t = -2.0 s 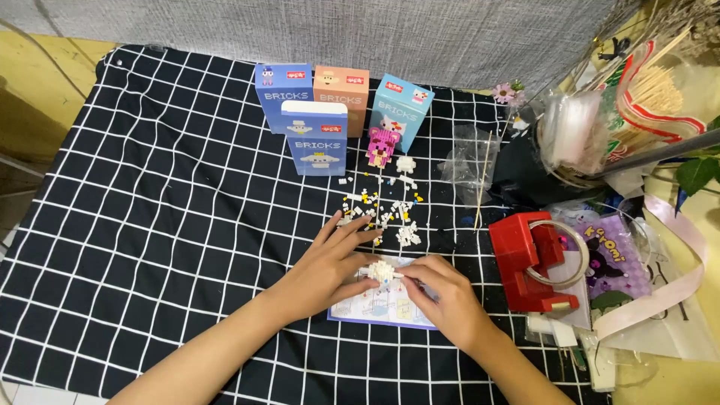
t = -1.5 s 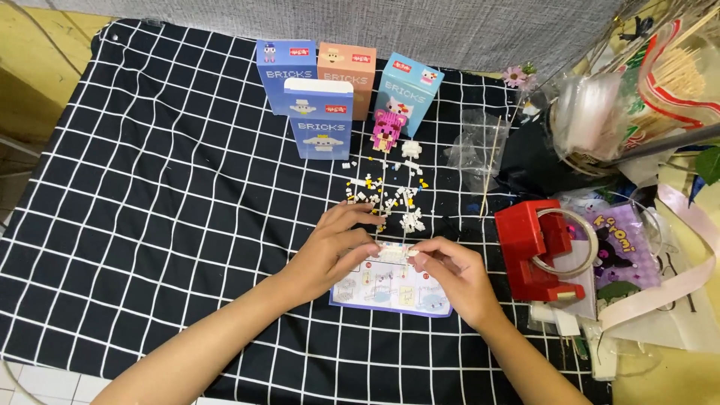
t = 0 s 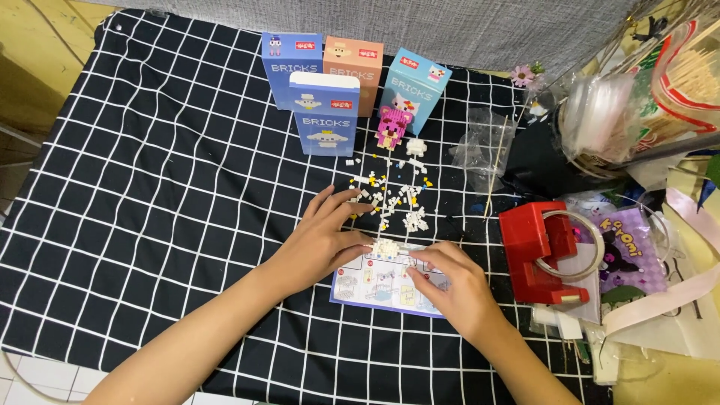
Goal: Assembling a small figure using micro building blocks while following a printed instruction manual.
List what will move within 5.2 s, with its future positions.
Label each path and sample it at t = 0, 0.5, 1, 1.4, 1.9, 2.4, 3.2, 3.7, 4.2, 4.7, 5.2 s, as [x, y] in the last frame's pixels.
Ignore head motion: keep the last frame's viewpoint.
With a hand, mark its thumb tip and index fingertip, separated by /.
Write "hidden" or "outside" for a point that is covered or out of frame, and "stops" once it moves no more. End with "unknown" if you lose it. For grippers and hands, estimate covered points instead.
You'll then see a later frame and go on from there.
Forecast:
left hand: [368, 251]/[371, 243] [369, 254]/[373, 241] [371, 255]/[377, 236] [381, 263]/[383, 241] stops
right hand: [411, 274]/[409, 254] [413, 272]/[407, 259] [412, 272]/[407, 261] [408, 276]/[402, 265] [406, 280]/[402, 273] [405, 281]/[401, 272] [405, 279]/[402, 271] [406, 279]/[402, 273] [406, 280]/[402, 272] [406, 279]/[403, 275] [412, 272]/[407, 261]

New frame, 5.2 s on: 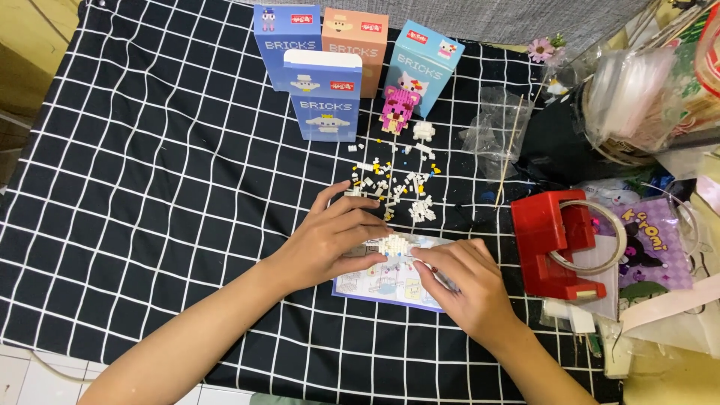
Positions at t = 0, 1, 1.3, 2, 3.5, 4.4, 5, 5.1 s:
white micro-brick figure: [394, 245] [393, 241] [394, 241] [393, 240] [388, 224] stops
left hand: [386, 260]/[390, 236] [385, 259]/[391, 231] [384, 259]/[391, 231] [383, 258]/[391, 232] [378, 245]/[384, 214] stops
right hand: [418, 267]/[413, 256] [422, 264]/[411, 248] [421, 264]/[412, 248] [422, 264]/[412, 247] [426, 262]/[415, 248] [403, 276]/[397, 261] stops

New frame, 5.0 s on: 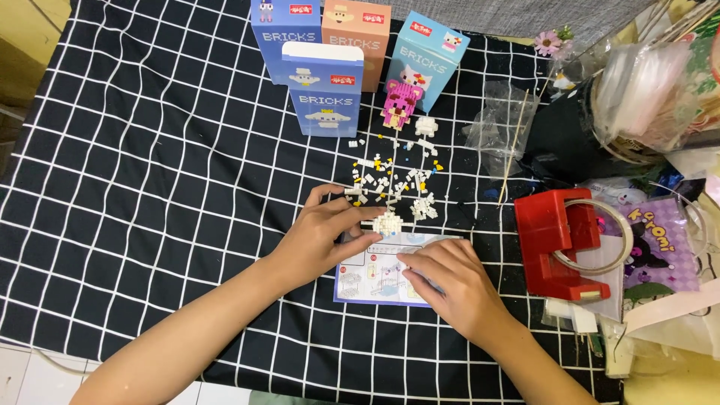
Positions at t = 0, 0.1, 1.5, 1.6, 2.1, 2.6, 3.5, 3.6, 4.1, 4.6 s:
white micro-brick figure: [388, 224] [388, 223] [382, 208] stops
left hand: [379, 241]/[384, 212] [378, 240]/[384, 211] [372, 228]/[377, 197] stops
right hand: [406, 276]/[399, 258] [406, 276]/[398, 256] [404, 300]/[398, 272] stops

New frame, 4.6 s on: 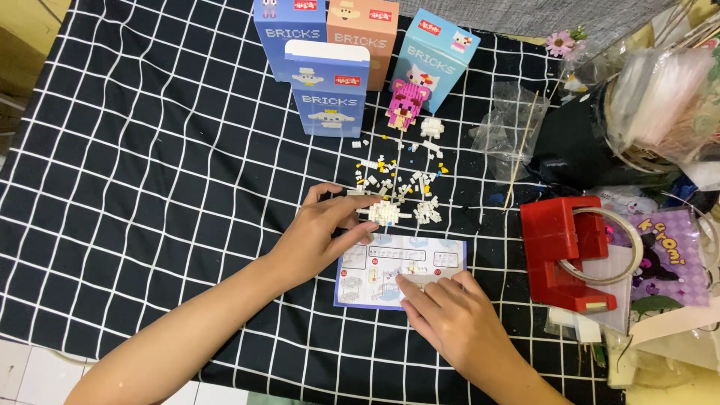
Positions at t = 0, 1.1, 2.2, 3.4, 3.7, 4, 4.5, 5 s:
right hand: [404, 306]/[397, 278] [405, 306]/[395, 278] [404, 306]/[394, 277] [404, 306]/[394, 277] [405, 306]/[395, 277] [404, 307]/[396, 279] [404, 307]/[394, 277] [404, 305]/[404, 262]

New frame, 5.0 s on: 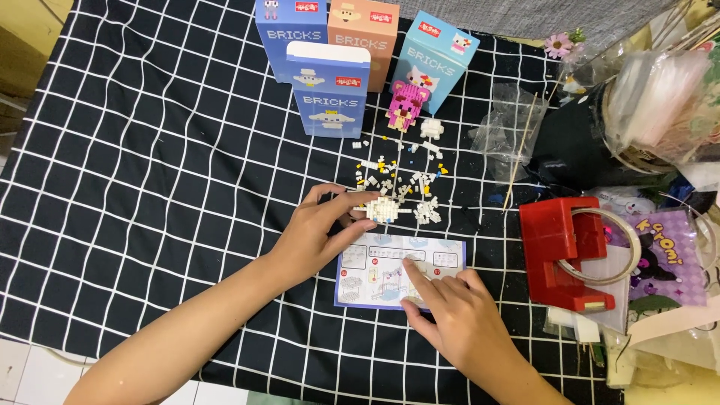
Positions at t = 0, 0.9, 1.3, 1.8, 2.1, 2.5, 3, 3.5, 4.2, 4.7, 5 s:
white micro-brick figure: [382, 209] [382, 211] [383, 211] [384, 213] [386, 219] [391, 232] [393, 237] [393, 240] [396, 251] [404, 272] [405, 272]
left hand: [373, 229]/[378, 196] [372, 230]/[378, 199] [371, 230]/[378, 199] [373, 231]/[380, 201] [377, 239]/[382, 208] [381, 256]/[386, 223] [382, 261]/[389, 227] [381, 262]/[389, 229] [386, 276]/[393, 243] [397, 294]/[405, 264] [398, 293]/[405, 265]
right hand: [404, 305]/[404, 261] [405, 304]/[403, 256] [420, 289]/[424, 263] [419, 285]/[405, 268] [416, 283]/[415, 269] [411, 284]/[414, 276] [412, 286]/[405, 273] [415, 288]/[406, 278] [416, 285]/[419, 275] [411, 286]/[409, 277] [411, 289]/[408, 278]

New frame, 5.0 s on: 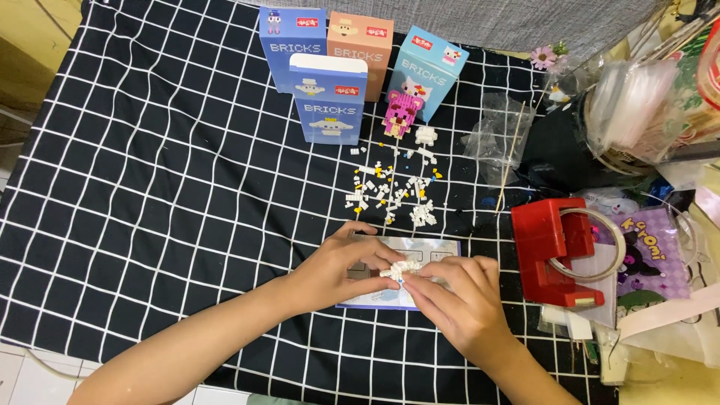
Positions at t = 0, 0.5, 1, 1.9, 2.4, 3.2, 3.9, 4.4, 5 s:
white micro-brick figure: [403, 270] [402, 270] [408, 284] [406, 282] [400, 272] stops
left hand: [396, 291]/[403, 263] [397, 285]/[405, 265] [395, 291]/[405, 270] [399, 291]/[392, 273] [393, 282]/[386, 273] [396, 288]/[399, 255] stops
right hand: [408, 286]/[405, 276] [403, 285]/[405, 277] [407, 297]/[413, 262] [406, 293]/[412, 264] [410, 295]/[414, 267] [419, 283]/[419, 263] [418, 285]/[417, 267] stops

